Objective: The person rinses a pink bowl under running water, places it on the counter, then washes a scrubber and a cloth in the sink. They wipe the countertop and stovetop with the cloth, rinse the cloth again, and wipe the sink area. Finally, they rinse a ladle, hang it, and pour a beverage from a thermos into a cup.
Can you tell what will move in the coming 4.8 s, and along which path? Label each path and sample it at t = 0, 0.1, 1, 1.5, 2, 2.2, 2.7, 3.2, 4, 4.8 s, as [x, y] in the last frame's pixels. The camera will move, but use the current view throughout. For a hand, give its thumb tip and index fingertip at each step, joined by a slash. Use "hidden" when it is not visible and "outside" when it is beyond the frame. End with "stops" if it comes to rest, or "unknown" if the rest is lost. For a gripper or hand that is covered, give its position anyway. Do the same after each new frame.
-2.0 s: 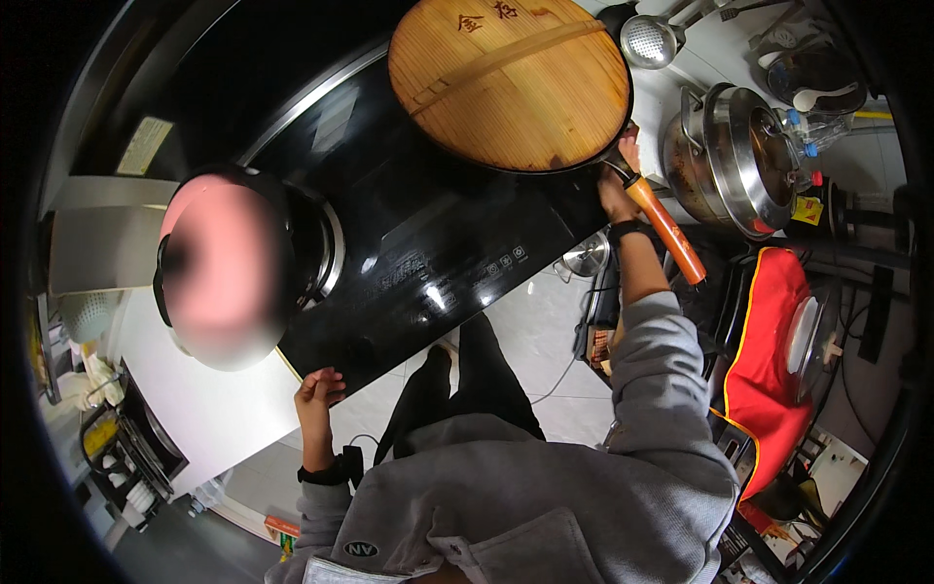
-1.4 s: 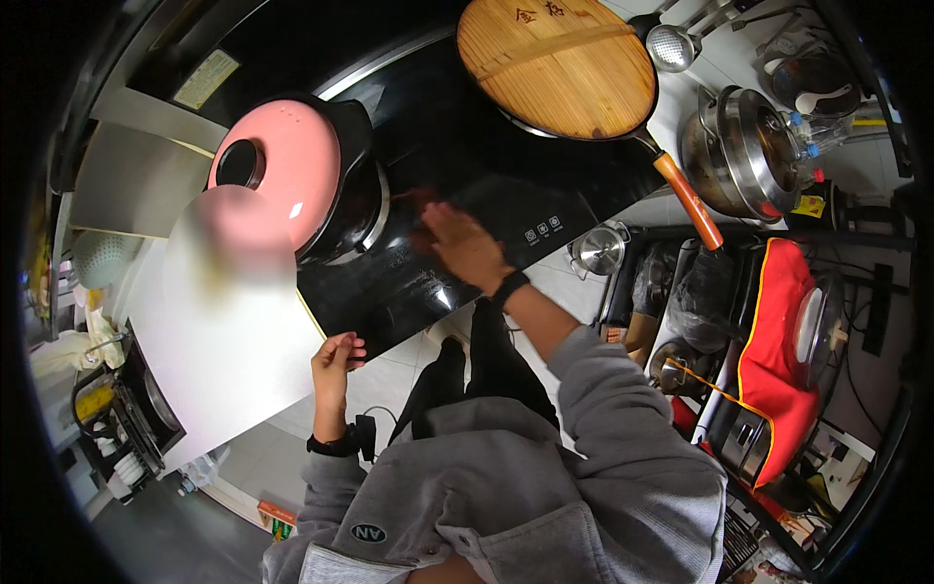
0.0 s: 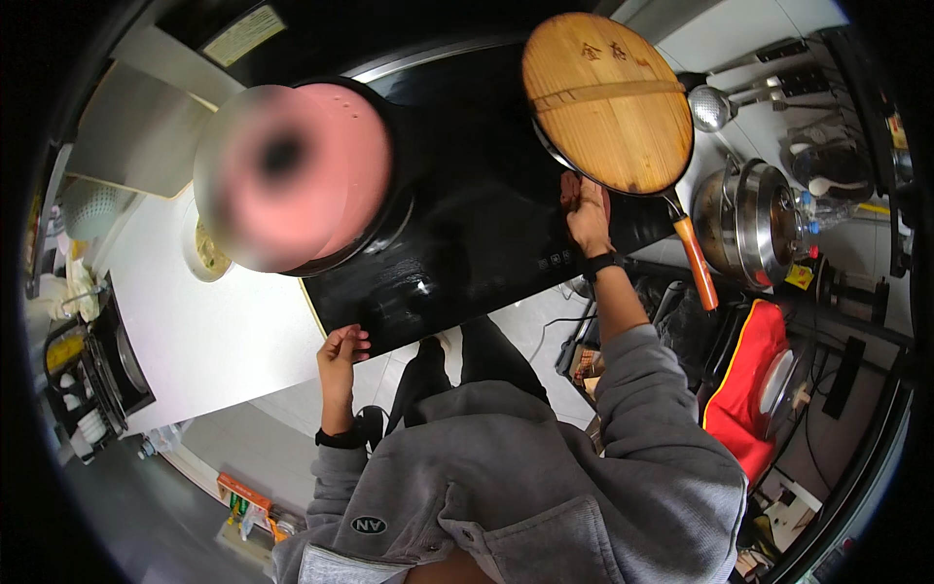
brown cloth: [578, 191] [557, 184] [489, 97] [484, 145] [385, 299] [513, 224] [378, 288] [463, 251] [408, 281] [321, 249]
left hand: [350, 330]/[359, 327] [349, 335]/[359, 331] [344, 338]/[351, 333] [356, 350]/[361, 345] [345, 340]/[352, 334] [338, 348]/[344, 341] [264, 382]/[270, 376] [246, 377]/[253, 371] [254, 353]/[262, 348] [223, 266]/[231, 253]
right hand: [571, 200]/[581, 169] [550, 200]/[560, 163] [474, 116]/[494, 82] [456, 174]/[440, 141] [412, 315]/[386, 295] [515, 250]/[513, 220] [364, 299]/[365, 267] [453, 269]/[458, 240] [394, 291]/[396, 255] [322, 275]/[318, 241]

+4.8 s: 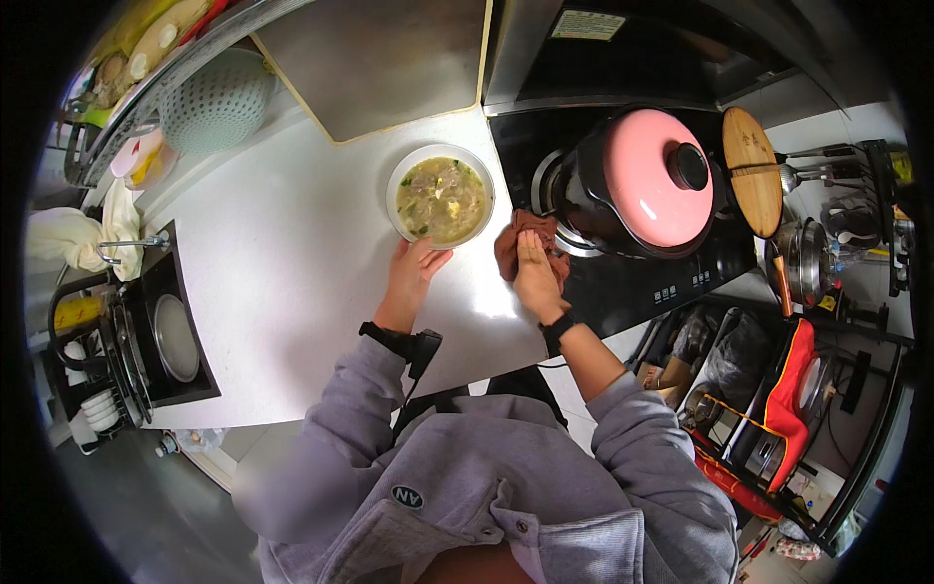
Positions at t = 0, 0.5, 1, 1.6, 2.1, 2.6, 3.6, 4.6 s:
brown cloth: [527, 242] [519, 179] [505, 129] [520, 234] [537, 305] [728, 248] [504, 315] [513, 298]
left hand: [427, 237]/[423, 225] [369, 270]/[384, 265] [351, 314]/[368, 304] [361, 314]/[376, 306] [387, 318]/[397, 313] [417, 311]/[424, 310] [352, 434]/[360, 425] [426, 236]/[418, 235]
right hand: [524, 268]/[524, 234] [500, 204]/[506, 178] [503, 163]/[499, 131] [527, 273]/[521, 236] [525, 341]/[526, 316] [721, 262]/[730, 247] [490, 337]/[493, 313] [496, 318]/[521, 294]

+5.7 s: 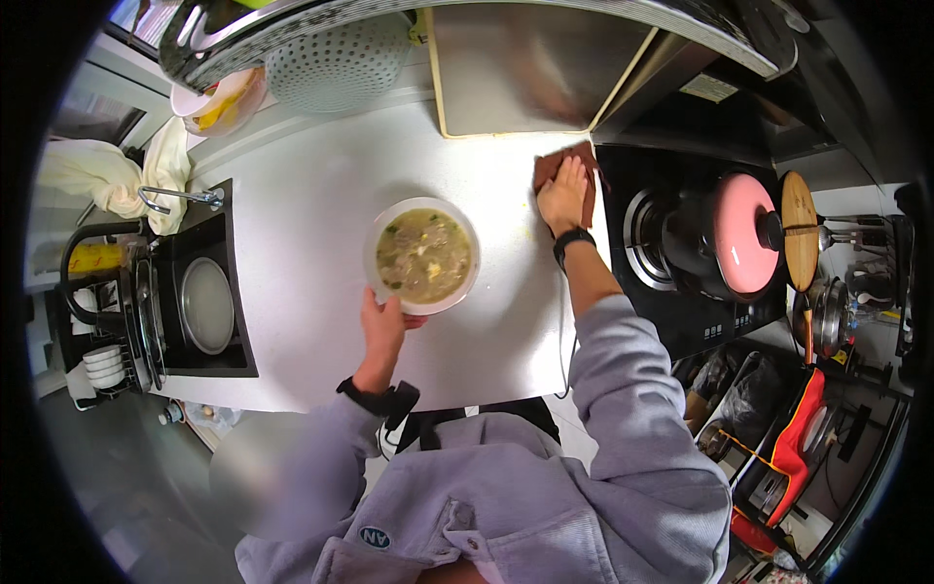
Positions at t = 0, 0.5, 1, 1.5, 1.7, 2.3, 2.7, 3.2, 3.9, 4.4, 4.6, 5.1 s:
brown cloth: [565, 172] [432, 186] [537, 217] [544, 197] [504, 254] [522, 260] [569, 181] [592, 287] [582, 197] [579, 190] [581, 284] [338, 302]
white bowl of soup: [423, 255] [335, 265] [401, 227] [489, 179] [491, 179] [466, 190] [473, 188] [507, 192] [516, 193] stops
left hand: [393, 296]/[387, 282] [321, 312]/[319, 300] [372, 267]/[368, 260] [442, 209]/[446, 208] [452, 206]/[451, 205] [434, 219]/[433, 215] [439, 221]/[437, 215] [478, 216]/[474, 216] [461, 249]/[440, 239] [409, 328]/[402, 312] [390, 341]/[391, 326] [270, 410]/[273, 400]
right hand: [547, 182]/[571, 159] [451, 205]/[435, 186] [524, 246]/[526, 215] [529, 219]/[529, 190] [504, 274]/[499, 244] [523, 283]/[516, 254] [568, 206]/[566, 179] [578, 311]/[592, 285] [572, 218]/[570, 189] [565, 218]/[573, 191] [569, 306]/[580, 276] [331, 328]/[328, 305]

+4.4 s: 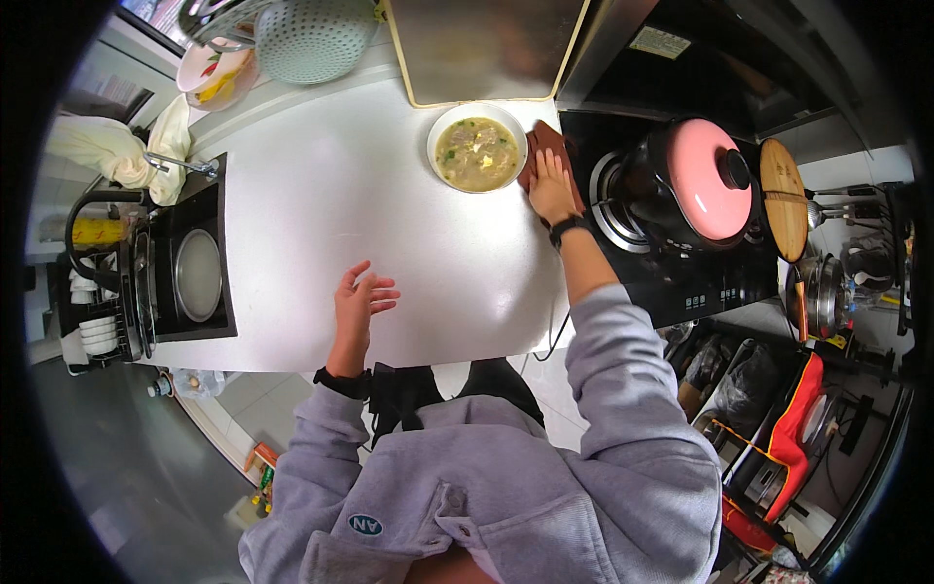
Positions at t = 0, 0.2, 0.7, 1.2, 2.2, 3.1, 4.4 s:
brown cloth: [547, 155] [550, 245] [315, 262] [319, 313] [254, 305] [253, 195] [410, 218]
left hand: [372, 275]/[369, 264] [354, 289]/[358, 278] [246, 368]/[251, 360] [241, 365]/[249, 357] [240, 406]/[246, 399] [243, 377]/[251, 373] [229, 346]/[236, 342]
right hand: [533, 182]/[541, 157] [538, 267]/[549, 237] [308, 288]/[307, 266] [330, 342]/[313, 321] [251, 320]/[241, 295] [244, 193]/[233, 171] [419, 235]/[440, 213]

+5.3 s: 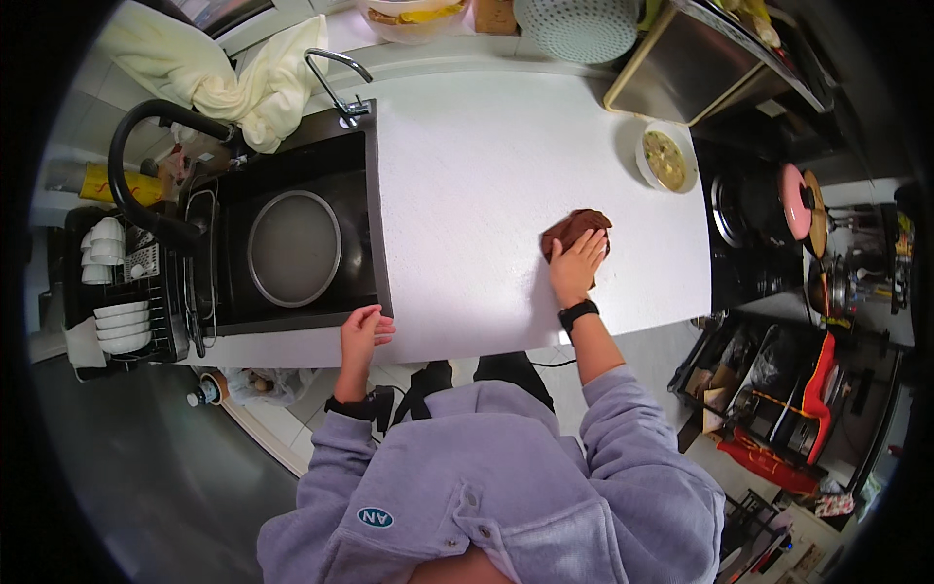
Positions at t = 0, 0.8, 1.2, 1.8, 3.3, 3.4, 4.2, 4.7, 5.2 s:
brown cloth: [578, 234] [455, 157] [624, 198] [501, 301] [219, 367] [213, 335] [315, 285] [284, 268] [277, 271]
left hand: [375, 312]/[379, 308] [342, 338]/[346, 333] [363, 333]/[366, 329] [478, 341]/[479, 310] [220, 380]/[206, 356] [212, 352]/[200, 325] [266, 271]/[274, 272] [245, 273]/[255, 272] [246, 279]/[256, 278]
right hand: [557, 241]/[593, 230] [447, 178]/[449, 148] [627, 219]/[614, 192] [509, 310]/[512, 285] [412, 212]/[410, 212] [359, 219]/[355, 216] [318, 286]/[323, 283] [300, 268]/[290, 253] [288, 270]/[294, 270]

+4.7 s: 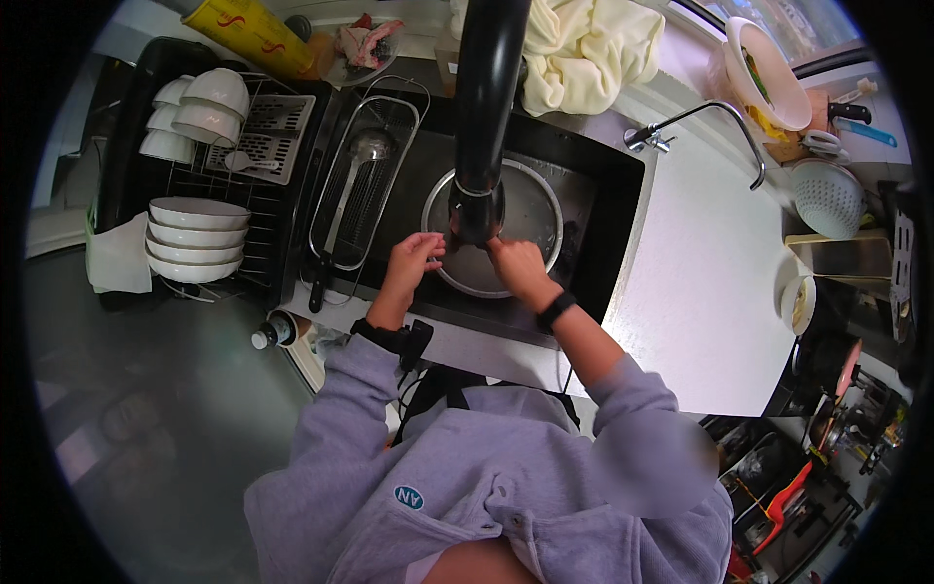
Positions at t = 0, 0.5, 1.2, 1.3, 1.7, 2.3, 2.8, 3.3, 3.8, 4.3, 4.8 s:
brown cloth: [476, 245] [476, 252] [475, 248] [481, 247] [493, 252] [496, 269] [526, 260] [520, 269] [525, 279] [548, 300] [531, 256]
left hand: [434, 236]/[441, 238] [437, 248]/[446, 248] [451, 256]/[459, 257] [451, 253]/[459, 254] [439, 247]/[447, 248] [481, 246]/[494, 259] [500, 247]/[515, 249] [506, 261]/[526, 276] [510, 253]/[550, 279] [535, 286]/[559, 305] [552, 282]/[545, 280]
right hand: [500, 256]/[490, 232] [495, 259]/[501, 261] [486, 263]/[488, 258] [488, 262]/[491, 252] [512, 257]/[521, 251] [524, 295]/[535, 289] [585, 237]/[592, 237] [536, 292]/[542, 272] [558, 261]/[544, 259] [555, 267]/[540, 265] [521, 240]/[526, 246]

